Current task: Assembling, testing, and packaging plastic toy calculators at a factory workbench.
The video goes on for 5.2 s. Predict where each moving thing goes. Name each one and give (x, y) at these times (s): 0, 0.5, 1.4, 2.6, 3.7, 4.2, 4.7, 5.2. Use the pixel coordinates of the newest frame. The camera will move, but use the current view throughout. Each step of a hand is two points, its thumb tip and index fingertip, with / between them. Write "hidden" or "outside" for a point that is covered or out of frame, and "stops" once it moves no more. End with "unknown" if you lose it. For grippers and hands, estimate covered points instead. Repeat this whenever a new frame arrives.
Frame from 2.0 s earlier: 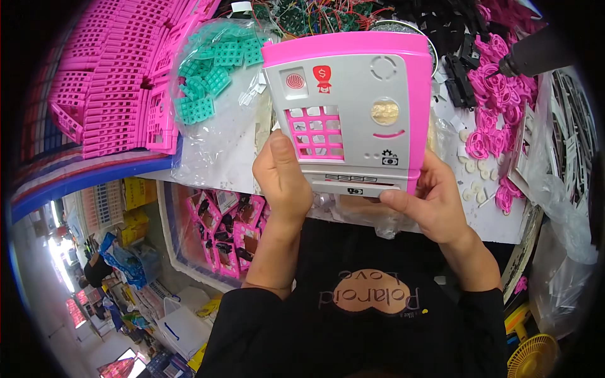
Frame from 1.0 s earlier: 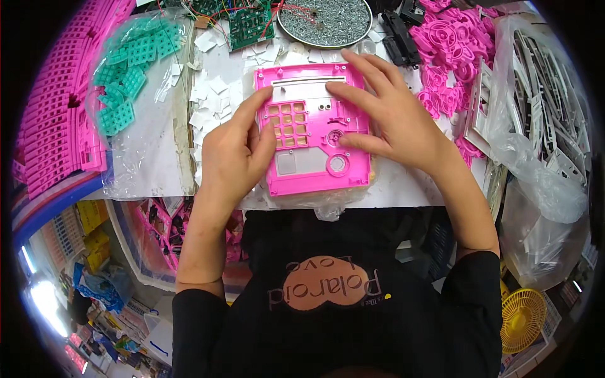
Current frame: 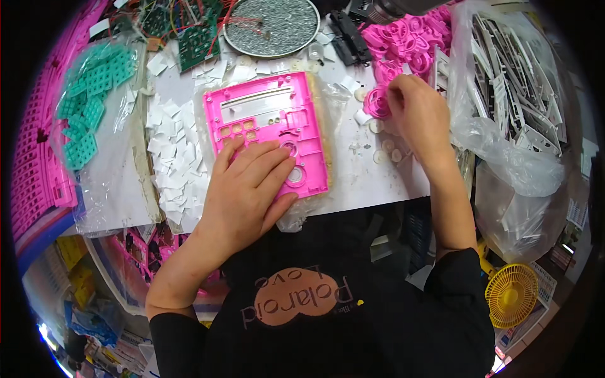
pink plastic ring part: (379, 102) (274, 155) (369, 80) (362, 80) stops
dark electric screwdriver: (397, 8) (397, 8) (397, 8) (397, 8) (397, 8) outside outside outside
left hand: (285, 197)/(291, 162) (283, 187)/(269, 165) (283, 192)/(285, 163) (279, 183)/(282, 159) (278, 182)/(278, 156) (276, 183)/(277, 156) (276, 32)/(262, 32) (286, 19)/(279, 22)
right hand: (391, 91)/(395, 88) (296, 132)/(311, 127) (378, 65)/(372, 57) (301, 148)/(295, 138) (301, 144)/(302, 134) (314, 127)/(307, 117) unknown

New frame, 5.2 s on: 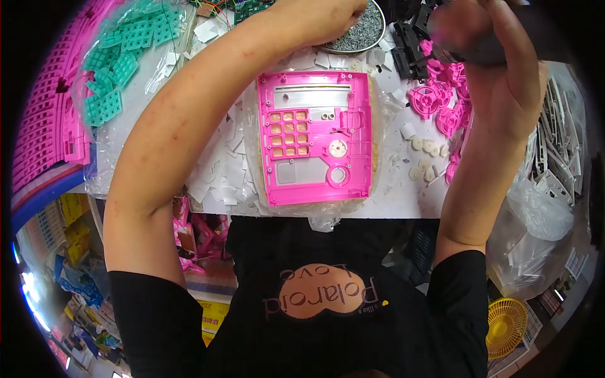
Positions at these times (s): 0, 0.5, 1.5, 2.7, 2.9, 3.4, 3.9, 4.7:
dark electric screwdriver: (510, 40) (533, 114) (502, 159) (450, 168) (532, 107) (521, 42) hidden hidden
teal rubber keypad: hidden hidden hidden hidden hidden hidden (147, 87) (300, 159)
left hand: (350, 15)/(341, 16) (349, 128)/(358, 111) (329, 195)/(338, 153) (326, 180)/(331, 162) (282, 150)/(278, 127) (134, 74)/(122, 71) (136, 103)/(133, 96) (142, 102)/(130, 79)
right hand: (509, 4)/outside (526, 136)/(506, 13) (482, 185)/(495, 80) (347, 172)/(362, 129) (514, 111)/(494, 38) (497, 35)/(519, 25) (282, 107)/(264, 63) (299, 135)/(290, 116)

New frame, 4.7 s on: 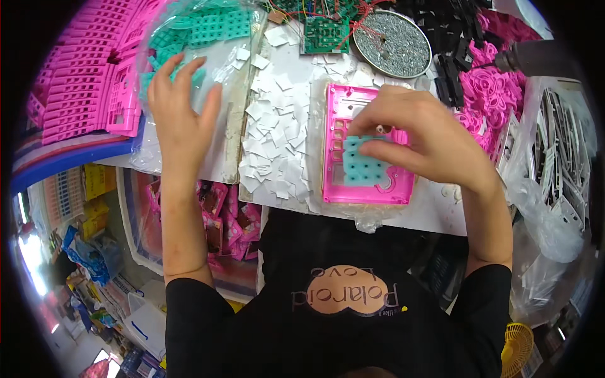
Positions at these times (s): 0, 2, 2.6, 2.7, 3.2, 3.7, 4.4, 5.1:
teal rubber keypad: (365, 161) (348, 140) stops
brown circuit board with wires: hidden outside hidden hidden (286, 63) (281, 93) (274, 114) (321, 202)
left hand: (214, 84)/(206, 59) outside (298, 32)/(282, 19) (287, 19)/(265, 7) (282, 85)/(293, 59) (272, 106)/(294, 89) (269, 128)/(289, 87) (295, 199)/(316, 191)
right hand: (366, 140)/(359, 123) (363, 90)/(380, 38) unknown

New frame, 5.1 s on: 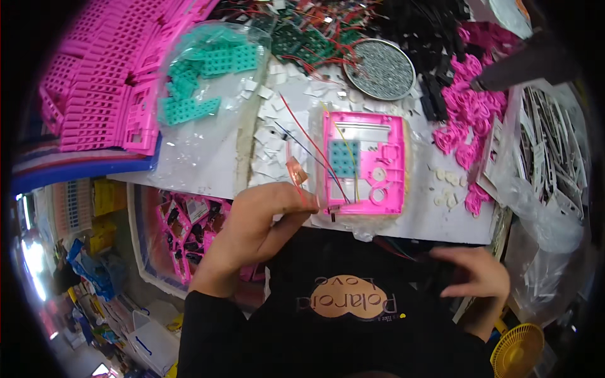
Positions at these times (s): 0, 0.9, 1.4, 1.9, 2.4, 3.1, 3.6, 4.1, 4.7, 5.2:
dark electric screwdriver: (525, 66) (525, 66) (525, 66) (525, 66) (525, 66) (525, 66) (525, 66) (499, 56) (478, 176) (491, 165)
brown circuit board with wires: (317, 208) (345, 170) (348, 159) stops
left hand: (296, 209)/(313, 200) (331, 242)/(337, 200) (333, 260)/(348, 218) (341, 220)/(341, 176) (331, 190)/(340, 163) (396, 62)/(390, 58) (337, 166)/(335, 160) (337, 185)/(337, 182) (341, 187)/(338, 180) (338, 192)/(353, 173)
right hand: (446, 291)/(441, 255) (358, 170)/(345, 157) (352, 152)/(341, 130) (365, 155)/(355, 108) (352, 206)/(346, 162) (344, 208)/(342, 162) (347, 206)/(343, 163) (492, 14)/outside (378, 179)/(379, 146) (434, 167)/(415, 135)

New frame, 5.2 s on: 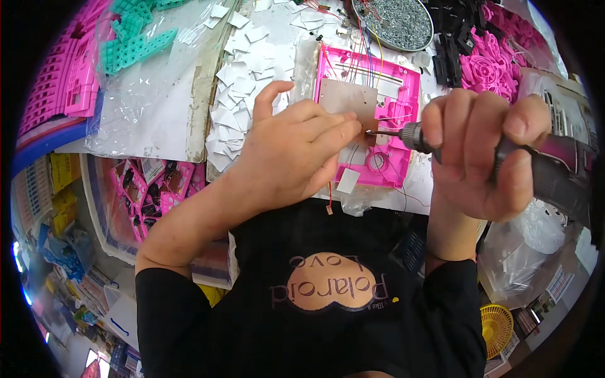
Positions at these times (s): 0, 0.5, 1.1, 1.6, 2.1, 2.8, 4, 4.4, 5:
dark electric screwdriver: (515, 161) (494, 169) (493, 139) (539, 167) (537, 163) (536, 187) (504, 118) (505, 121) (490, 98)
left hand: (327, 153)/(351, 131) (321, 131)/(346, 126) (332, 130)/(347, 123) (418, 31)/(409, 28) (421, 63)/(418, 55) (364, 137)/(372, 135) (332, 137)/(328, 132) (336, 130)/(338, 121) (330, 122)/(307, 55)
right hand: (514, 174)/(508, 125) (436, 161)/(441, 119) (398, 157)/(408, 118) (559, 195)/(562, 147) (562, 202)/(565, 146) (553, 246)/(553, 170) (438, 93)/(443, 62) (416, 94)/(426, 71) (408, 62)/(397, 26)

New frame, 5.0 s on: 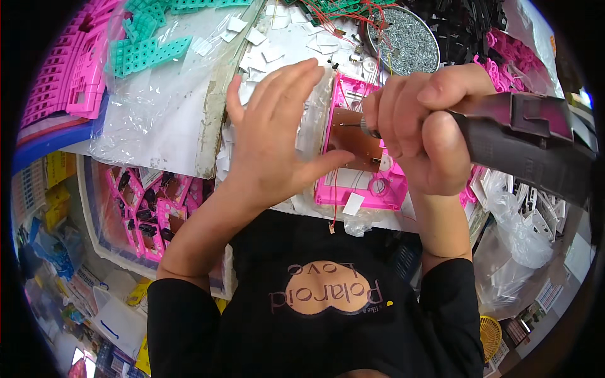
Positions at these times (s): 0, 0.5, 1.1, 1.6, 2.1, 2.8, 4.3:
dark electric screwdriver: (492, 140) (489, 124) (506, 159) (495, 143) (486, 122) (535, 87) (535, 87)
left hand: (341, 149)/(327, 84) (317, 148)/(308, 112) (338, 138)/(340, 129) (327, 141)/(320, 113) (325, 190)/(324, 175) (306, 188)/(310, 168) (329, 181)/(332, 176)
right hand: (435, 124)/(427, 82) (376, 103)/(394, 87) (505, 162)/(480, 108) (453, 122)/(438, 87) (349, 98)/(380, 97) (374, 199)/(363, 187) (355, 181)/(356, 170)

